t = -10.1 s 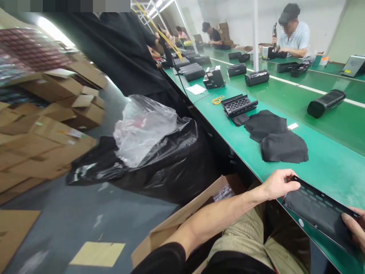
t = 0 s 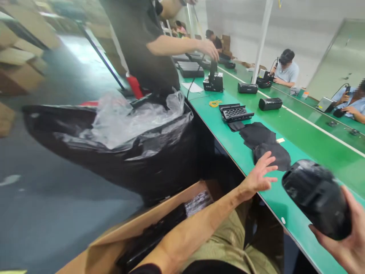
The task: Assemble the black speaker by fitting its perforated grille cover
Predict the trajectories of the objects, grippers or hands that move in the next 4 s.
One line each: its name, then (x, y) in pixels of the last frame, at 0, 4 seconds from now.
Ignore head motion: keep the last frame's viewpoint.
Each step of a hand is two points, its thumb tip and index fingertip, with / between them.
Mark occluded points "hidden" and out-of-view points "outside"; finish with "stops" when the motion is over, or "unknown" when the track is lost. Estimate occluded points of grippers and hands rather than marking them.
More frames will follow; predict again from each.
right hand: (312, 219)/(328, 186) (271, 162)/(273, 168)

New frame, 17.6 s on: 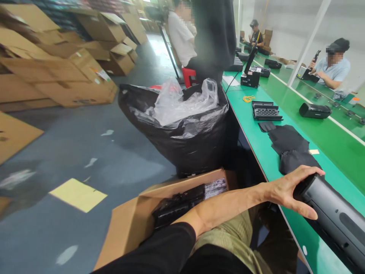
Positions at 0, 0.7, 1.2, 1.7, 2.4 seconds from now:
black cylindrical speaker: (338, 222) (342, 216) (339, 214) (340, 238) (339, 238)
left hand: (316, 234)/(329, 175) (301, 186)/(310, 167) (323, 231)/(333, 175) (306, 223)/(313, 180) (311, 216)/(315, 183)

